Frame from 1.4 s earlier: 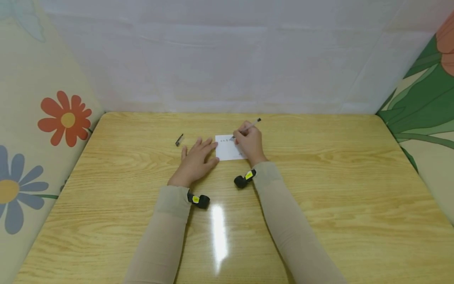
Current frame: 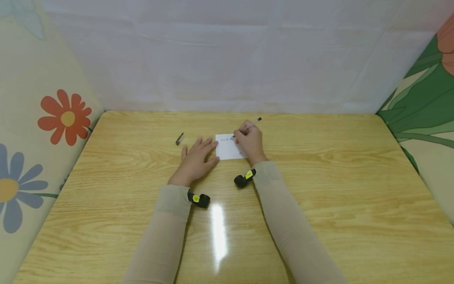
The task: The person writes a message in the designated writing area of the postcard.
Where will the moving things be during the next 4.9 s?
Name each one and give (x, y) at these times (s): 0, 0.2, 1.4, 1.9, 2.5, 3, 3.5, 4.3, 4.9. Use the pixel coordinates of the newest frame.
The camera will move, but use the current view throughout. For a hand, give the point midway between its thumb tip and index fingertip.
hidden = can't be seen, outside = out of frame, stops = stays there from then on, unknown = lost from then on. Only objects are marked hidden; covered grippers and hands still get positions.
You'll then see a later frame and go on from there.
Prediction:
clear pen with black grip: (246, 129) (246, 129) (246, 128) (248, 128) (246, 128) (246, 128) (248, 128) (254, 129) (258, 132)

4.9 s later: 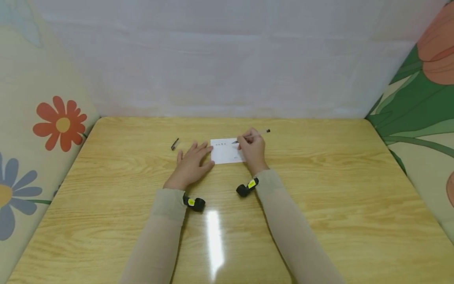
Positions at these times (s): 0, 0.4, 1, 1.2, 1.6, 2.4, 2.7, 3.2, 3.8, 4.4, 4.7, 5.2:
pen cap with black clip: (175, 144) (175, 144) (175, 144) (175, 144) (174, 145) (173, 145) (173, 146) (173, 145) (174, 145) (178, 140) (182, 138) (199, 141)

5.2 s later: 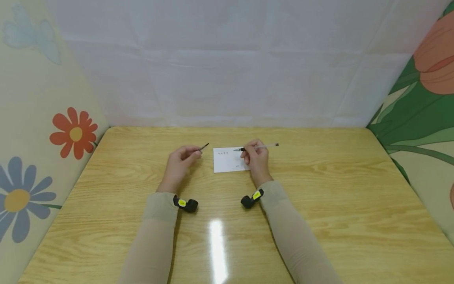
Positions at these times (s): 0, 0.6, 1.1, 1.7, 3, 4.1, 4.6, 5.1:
clear pen with black grip: (256, 148) (254, 147) (252, 147) (249, 148) (245, 148) stops
pen cap with black clip: (203, 148) (218, 152) (223, 153) stops
left hand: (187, 150) (201, 155) stops
right hand: (231, 146) (229, 146) (227, 147) (224, 149) (220, 150) stops

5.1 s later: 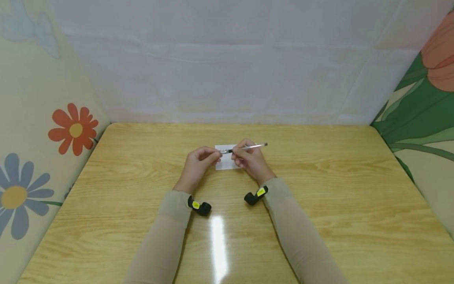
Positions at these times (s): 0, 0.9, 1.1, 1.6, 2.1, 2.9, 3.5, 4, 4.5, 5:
clear pen with black grip: (245, 148) (240, 150) (238, 151) (235, 155) (230, 160) (228, 163) (228, 163) (230, 161) (235, 157) (244, 152)
pen cap with black clip: (224, 152) (219, 148) (218, 147) (217, 148) (214, 146) (216, 146) (217, 145) (218, 144) (226, 137) (236, 132)
left hand: (206, 152) (199, 145) (198, 144) (197, 144) (196, 141) (198, 141) (200, 141) (200, 140) (198, 144) (198, 146)
right hand: (221, 150) (215, 150) (214, 150) (215, 149) (213, 154) (212, 157) (213, 157) (214, 155) (220, 150) (229, 146)

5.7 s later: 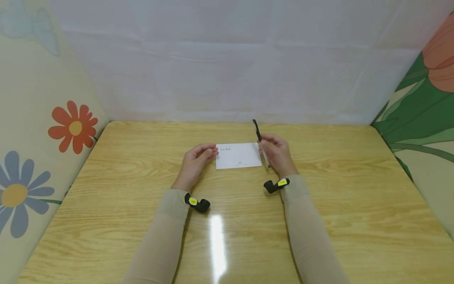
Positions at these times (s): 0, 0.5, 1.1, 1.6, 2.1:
clear pen with black grip: (262, 145) (270, 143) (280, 142) (287, 142) (287, 143)
pen cap with black clip: (256, 125) (265, 125) (276, 126) (284, 129) (285, 133)
right hand: (246, 139) (253, 136) (264, 137) (272, 139) (272, 141)

